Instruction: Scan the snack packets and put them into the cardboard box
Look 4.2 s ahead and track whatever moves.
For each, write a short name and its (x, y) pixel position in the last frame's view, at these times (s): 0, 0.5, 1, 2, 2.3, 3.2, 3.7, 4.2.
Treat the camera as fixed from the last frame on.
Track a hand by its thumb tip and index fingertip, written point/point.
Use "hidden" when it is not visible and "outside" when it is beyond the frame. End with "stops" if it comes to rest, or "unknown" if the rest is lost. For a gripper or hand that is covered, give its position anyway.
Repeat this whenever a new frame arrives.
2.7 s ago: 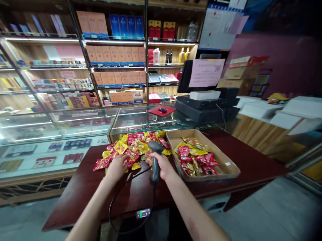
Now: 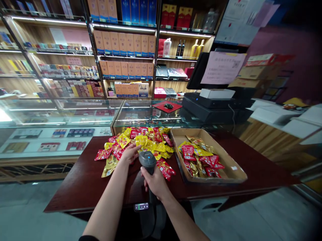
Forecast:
black handheld barcode scanner: (149, 170) (147, 168) (146, 167) (159, 147) (163, 146) (171, 143) (145, 158) (145, 156)
yellow snack packet: (141, 142) (141, 140) (141, 140) (148, 144) (179, 136) hidden hidden hidden
left hand: (143, 145)/(138, 145) (142, 144)/(138, 143) (143, 144)/(140, 142) (149, 146)/(146, 144) (178, 136)/(176, 135) (155, 136)/(153, 134) (132, 157)/(133, 146) (134, 154)/(136, 148)

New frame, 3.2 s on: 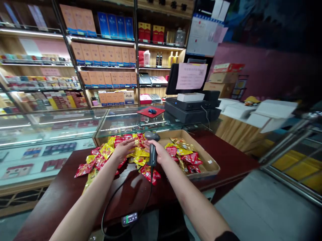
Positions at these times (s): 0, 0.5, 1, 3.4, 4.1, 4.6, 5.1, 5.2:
black handheld barcode scanner: (152, 147) (129, 165) (128, 164) (134, 181) (144, 157) (177, 136) (177, 139) (171, 139)
red snack packet: hidden (118, 162) (119, 158) (131, 154) (136, 158) (165, 135) (164, 145) (164, 145)
left hand: (136, 142)/(135, 140) (116, 167)/(117, 155) (117, 163)/(120, 156) (131, 156)/(127, 157) (136, 157)/(134, 156) (167, 135)/(164, 135) (166, 135)/(162, 134) (160, 135)/(157, 134)
right hand: (148, 142)/(147, 141) (125, 160)/(125, 160) (124, 159)/(124, 157) (127, 179)/(128, 182) (140, 153)/(142, 155) (173, 132)/(174, 133) (173, 134)/(173, 135) (168, 134)/(167, 134)

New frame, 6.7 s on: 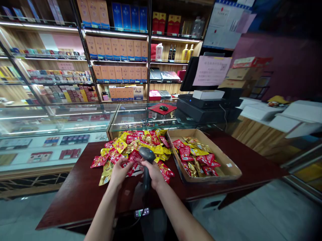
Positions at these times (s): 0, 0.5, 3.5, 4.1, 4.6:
black handheld barcode scanner: (147, 164) (154, 161) (203, 143) (192, 139) (150, 149)
red snack packet: (134, 159) (143, 160) (189, 137) (190, 141) (191, 144)
left hand: (134, 161)/(129, 161) (145, 160)/(139, 162) (191, 137)/(189, 137) (176, 134)/(172, 133) (132, 145)/(131, 143)
right hand: (142, 161)/(142, 160) (150, 158)/(150, 157) (201, 135)/(201, 137) (187, 134)/(186, 133) (145, 145)/(144, 144)

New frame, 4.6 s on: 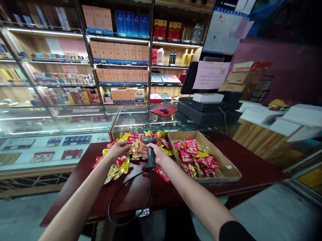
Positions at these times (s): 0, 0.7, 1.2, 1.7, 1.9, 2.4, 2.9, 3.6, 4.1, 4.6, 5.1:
black handheld barcode scanner: (150, 150) (134, 168) (151, 170) (162, 161) (159, 159) (157, 159) (152, 167) (147, 168) (157, 158) (172, 151) (201, 142)
yellow snack packet: hidden (125, 164) (139, 165) (146, 155) (145, 155) (148, 152) (145, 140) (144, 139) (144, 146) (160, 147) hidden
left hand: (134, 145)/(132, 143) (126, 168)/(127, 168) (138, 165)/(133, 159) (145, 156)/(143, 154) (146, 151)/(144, 150) (149, 150)/(146, 148) (147, 141)/(142, 141) (145, 141)/(142, 140) (146, 146)/(141, 143) (160, 147)/(158, 144) (184, 135)/(180, 133)
right hand: (146, 146)/(145, 145) (129, 163)/(129, 163) (147, 166)/(145, 163) (159, 157)/(157, 154) (155, 155)/(153, 153) (155, 155)/(154, 152) (145, 164)/(146, 166) (141, 165)/(141, 167) (151, 153)/(151, 152) (168, 145)/(166, 145) (197, 135)/(196, 135)

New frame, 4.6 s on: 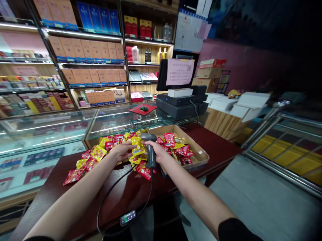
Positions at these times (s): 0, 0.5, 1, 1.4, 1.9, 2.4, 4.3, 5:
black handheld barcode scanner: (150, 148) (175, 135) (151, 143) (132, 153) (132, 157) (138, 161) (129, 169) (137, 154)
left hand: (138, 146)/(136, 143) (160, 131)/(157, 129) (134, 139)/(133, 137) (114, 153)/(113, 151) (122, 152)/(118, 154) (119, 163)/(116, 162) unknown
right hand: (145, 143)/(144, 143) (171, 129)/(170, 129) (147, 136)/(146, 136) (128, 149)/(127, 148) (128, 153)/(127, 152) (134, 157)/(134, 153) (122, 167)/(122, 172) (133, 149)/(129, 149)

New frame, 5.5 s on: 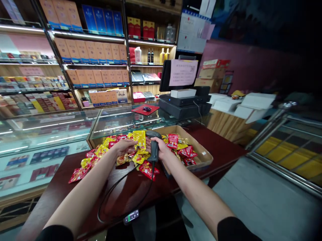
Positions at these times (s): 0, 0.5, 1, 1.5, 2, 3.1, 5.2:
black handheld barcode scanner: (154, 145) (189, 140) (186, 136) (145, 146) (132, 157) (140, 169) (131, 173)
yellow snack packet: (139, 139) (173, 133) (174, 140) stops
gold snack packet: hidden hidden hidden (130, 149) (123, 154) (125, 155) (123, 144)
left hand: (139, 143)/(137, 143) (173, 135)/(171, 134) (158, 134)/(155, 133) (121, 144)/(120, 143) (120, 162)/(120, 153) (126, 160)/(126, 160) (126, 144)/(124, 144)
right hand: (151, 140)/(147, 139) (186, 134)/(183, 133) (183, 131)/(182, 130) (142, 140)/(139, 140) (129, 152)/(128, 153) (136, 164)/(135, 161) (123, 172)/(126, 177)

